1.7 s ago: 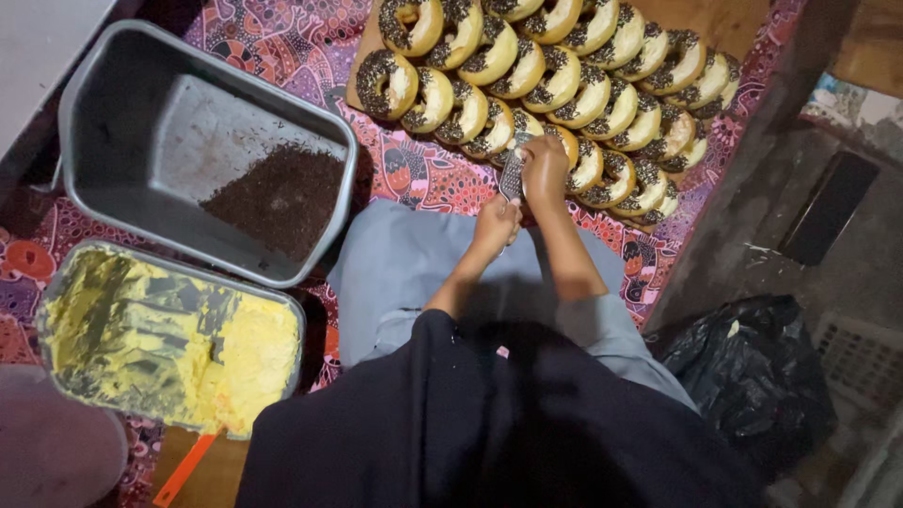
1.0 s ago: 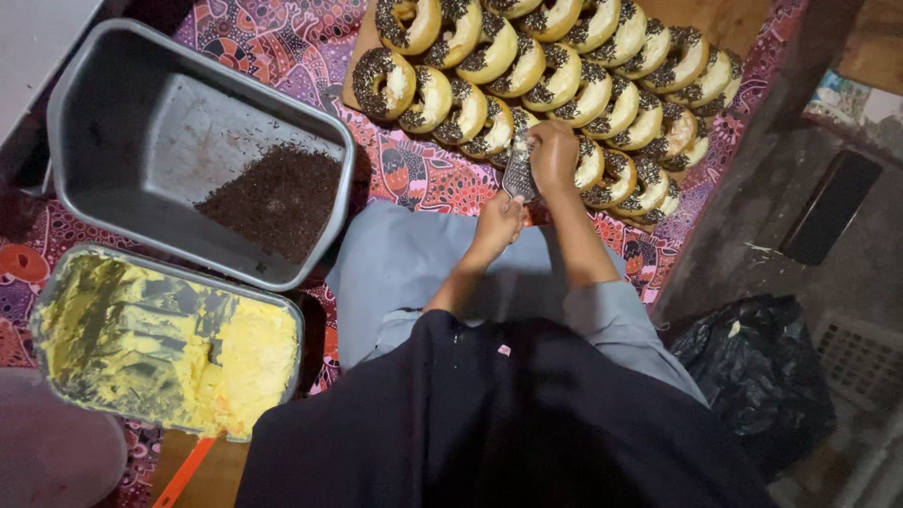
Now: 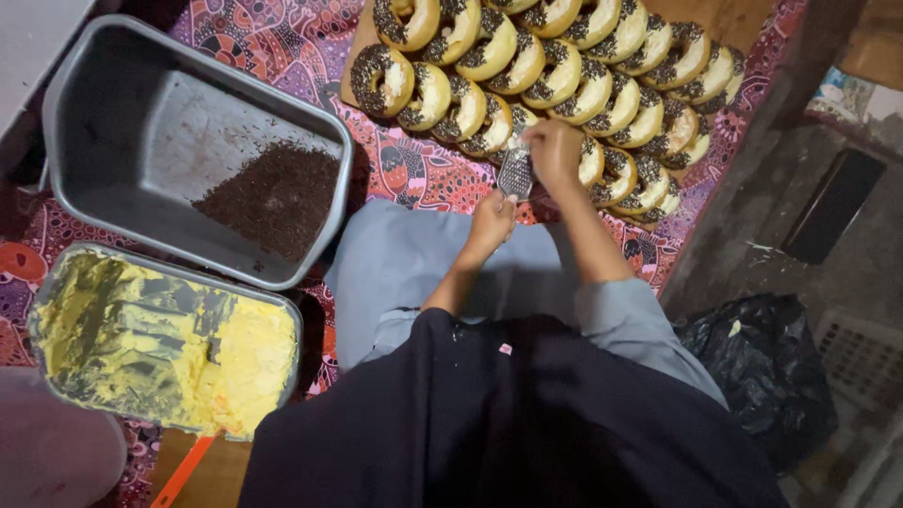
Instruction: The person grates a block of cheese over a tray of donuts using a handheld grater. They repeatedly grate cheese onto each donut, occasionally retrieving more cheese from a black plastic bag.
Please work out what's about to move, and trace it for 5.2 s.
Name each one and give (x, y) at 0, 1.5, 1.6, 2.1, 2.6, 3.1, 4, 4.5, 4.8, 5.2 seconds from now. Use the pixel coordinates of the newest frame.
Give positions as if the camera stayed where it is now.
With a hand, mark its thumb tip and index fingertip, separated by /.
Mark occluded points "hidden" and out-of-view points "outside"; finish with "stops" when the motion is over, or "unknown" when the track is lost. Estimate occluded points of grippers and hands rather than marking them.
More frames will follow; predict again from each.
metal handheld grater: (515, 169) (513, 162) (515, 162) (513, 167) (536, 159) (519, 144) (457, 169) (324, 149) (375, 260) (376, 333)
small piece of cheese: (521, 140) (517, 150) (522, 144) (521, 152) (543, 136) (522, 141) hidden hidden hidden hidden
left hand: (515, 197)/(517, 206) (513, 194)/(512, 203) (515, 193)/(514, 205) (510, 200)/(513, 204) (531, 200)/(526, 202) (514, 182)/(514, 186) (457, 219)/(460, 220) (347, 195)/(348, 214) (394, 297)/(398, 304) (392, 356)/(393, 370)
right hand: (540, 134)/(528, 134) (529, 138)/(521, 134) (531, 141)/(527, 138) (530, 141)/(525, 140) (556, 135)/(549, 122) (526, 142)/(522, 136) (553, 135)/(547, 127) (771, 344)/(670, 254) outside/(786, 479) (605, 439)/(637, 406)

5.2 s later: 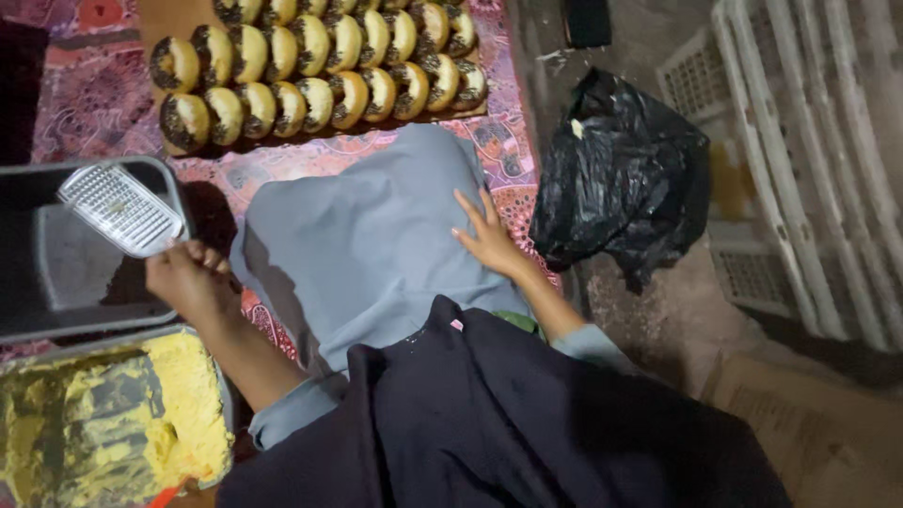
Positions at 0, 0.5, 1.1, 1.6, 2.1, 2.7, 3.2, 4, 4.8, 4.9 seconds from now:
metal handheld grater: (123, 209) (346, 181) (524, 164) (510, 104) (505, 105) (507, 110) (503, 108) (514, 105) (503, 103) (501, 99)
small piece of cheese: (577, 128) (577, 128) (541, 124) (511, 121) (508, 108) (514, 112) (507, 125) (538, 105) (507, 124) (506, 123)
left hand: (169, 235)/(180, 248) (375, 230)/(376, 241) (523, 193)/(527, 211) (510, 129)/(514, 143) (508, 126)/(510, 139) (512, 132)/(508, 143) (509, 129)/(510, 142) (512, 130)/(508, 140) (507, 128)/(506, 142) (506, 125)/(507, 139)
right hand: (453, 239)/(455, 196) (639, 226)/(637, 229) (590, 121)/(590, 116) (521, 89)/(524, 80) (513, 74)/(511, 69) (515, 76)/(510, 71) (510, 77)/(506, 73) (538, 64)/(533, 62) (512, 81)/(506, 78) (510, 81)/(507, 78)

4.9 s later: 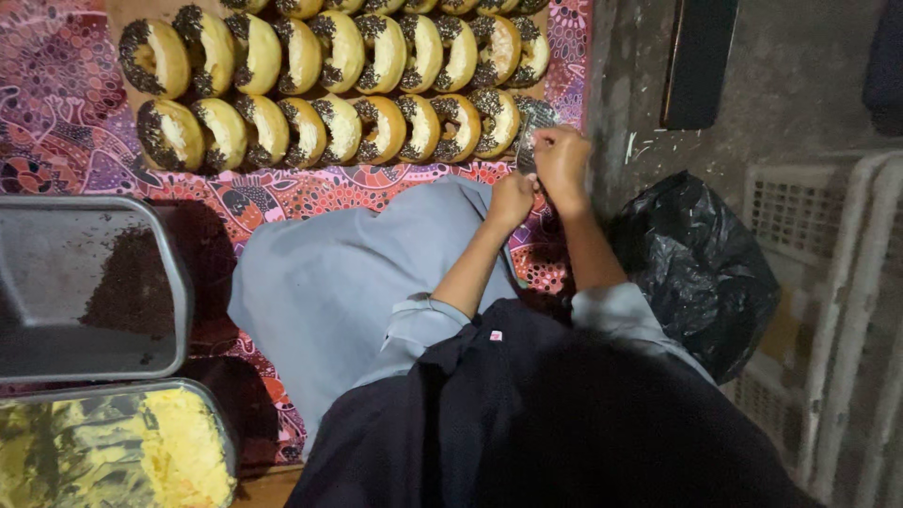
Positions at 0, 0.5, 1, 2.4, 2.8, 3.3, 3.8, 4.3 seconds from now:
metal handheld grater: (533, 135) (543, 77) (545, 72) (585, 106) (567, 203) (609, 326) (636, 367) (750, 390)
small piece of cheese: (536, 138) (551, 68) (553, 36) hidden hidden hidden hidden hidden
black plastic bag: (691, 274) (691, 274) (691, 274) (691, 274) (691, 274) (662, 289) (673, 361) (700, 356)
left hand: (532, 174)/(530, 186) (543, 117)/(543, 133) (547, 106)/(550, 120) (559, 170)/(558, 166) (568, 249)/(554, 255) (587, 361)/(579, 333) (640, 401)/(641, 387) (687, 426)/(689, 405)
right hand: (547, 136)/(545, 130) (558, 62)/(552, 55) (557, 38)/(550, 30) (630, 207)/(634, 196) (650, 361)/(683, 357) (633, 350)/(659, 352) (762, 454)/(769, 450) (683, 342)/(686, 323)

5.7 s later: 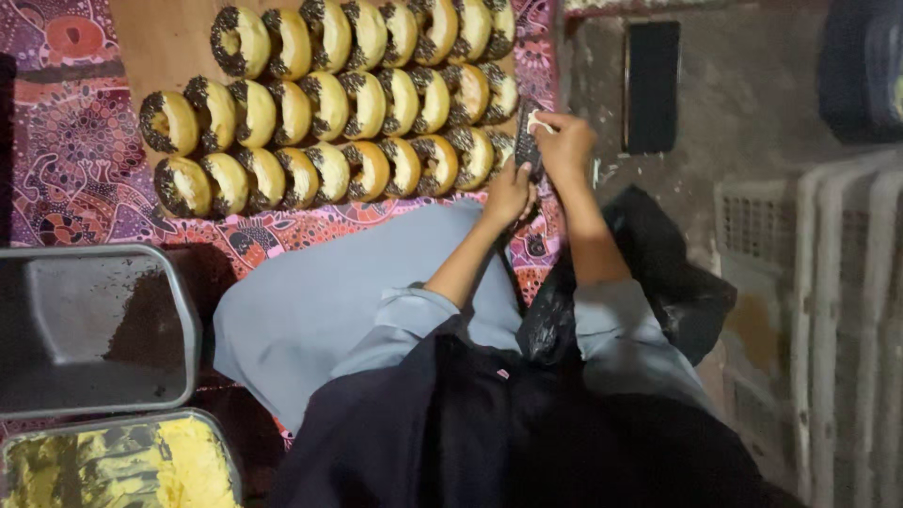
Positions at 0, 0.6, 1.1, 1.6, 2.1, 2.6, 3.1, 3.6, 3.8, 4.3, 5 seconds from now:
metal handheld grater: (528, 138) (521, 115) (518, 115) (521, 119) (516, 123) (512, 195) (515, 99) (515, 37) stops
small piece of cheese: (538, 123) (535, 97) (534, 110) (540, 95) (538, 98) (552, 127) (539, 91) (536, 25) stops
left hand: (527, 165)/(527, 172) (526, 149)/(519, 153) (525, 147)/(521, 150) (525, 155)/(520, 158) (522, 155)/(514, 156) (517, 234)/(516, 235) (521, 132)/(518, 147) (525, 70)/(519, 81) (528, 70)/(522, 80) (528, 71)/(525, 83) (530, 79)/(519, 84)
right hand: (537, 127)/(541, 116) (533, 100)/(529, 96) (533, 103)/(532, 98) (535, 95)/(534, 87) (533, 102)/(530, 96) (559, 134)/(554, 123) (538, 92)/(538, 85) (531, 27)/(536, 20) (535, 25)/(537, 19) (538, 30)/(537, 26) (537, 31)/(538, 26)

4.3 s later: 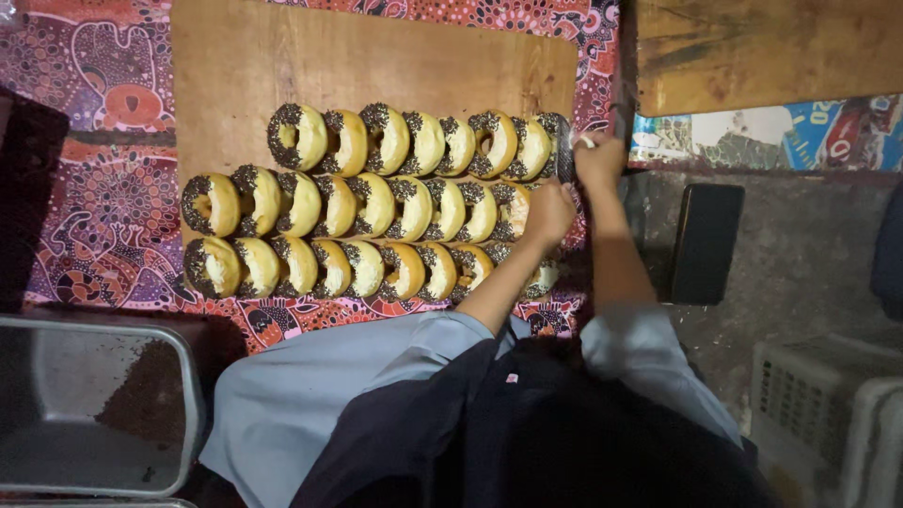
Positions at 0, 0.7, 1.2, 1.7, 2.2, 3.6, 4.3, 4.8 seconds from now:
metal handheld grater: (563, 151) (565, 147) (563, 162) (527, 208) (426, 303) (520, 328) (519, 323) (518, 321)
small piece of cheese: (586, 141) (586, 133) (581, 159) (590, 142) (596, 289) (534, 319) (532, 315) (534, 298)
left hand: (568, 183)/(562, 191) (568, 188)/(556, 188) (571, 195)/(563, 202) (534, 253)/(536, 261) (439, 341)/(450, 348) (521, 362)/(520, 375) (524, 356)/(524, 369) (522, 357)/(522, 361)
right hand: (582, 139)/(581, 134) (580, 136)/(581, 131) (579, 153)/(580, 146) (595, 146)/(592, 133) (602, 292)/(607, 285) (533, 322)/(539, 313) (541, 307)/(537, 297) (538, 310)/(536, 302)

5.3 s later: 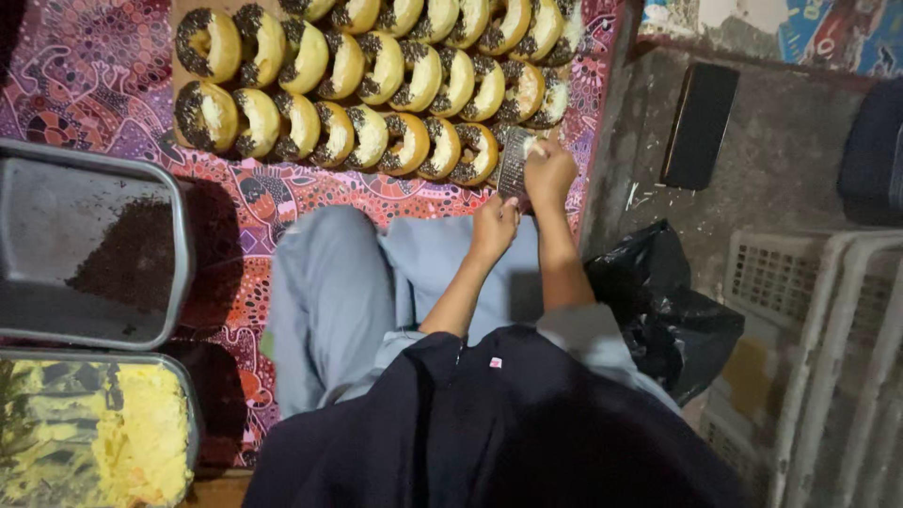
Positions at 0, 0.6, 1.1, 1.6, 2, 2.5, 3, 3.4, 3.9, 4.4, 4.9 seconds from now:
metal handheld grater: (515, 162) (514, 160) (517, 161) (517, 164) (517, 167) (536, 177) (512, 169) stops
small piece of cheese: (533, 147) (526, 162) (522, 169) (521, 174) (519, 176) (540, 189) (516, 177) (513, 175) stops
left hand: (515, 199)/(514, 213) (513, 196)/(510, 211) (512, 195)/(514, 209) (514, 197)/(513, 210) (513, 203)/(512, 215) (534, 213)/(529, 215) (514, 202)/(514, 215) stops
right hand: (532, 156)/(532, 149) (533, 157)/(533, 148) (533, 152)/(533, 146) (530, 157)/(530, 153) (524, 159)/(527, 154) (547, 158)/(549, 151) (524, 163)/(525, 158) (519, 178)/(517, 164) (518, 170)/(517, 164) (529, 164)/(521, 158) (526, 169)/(517, 164)

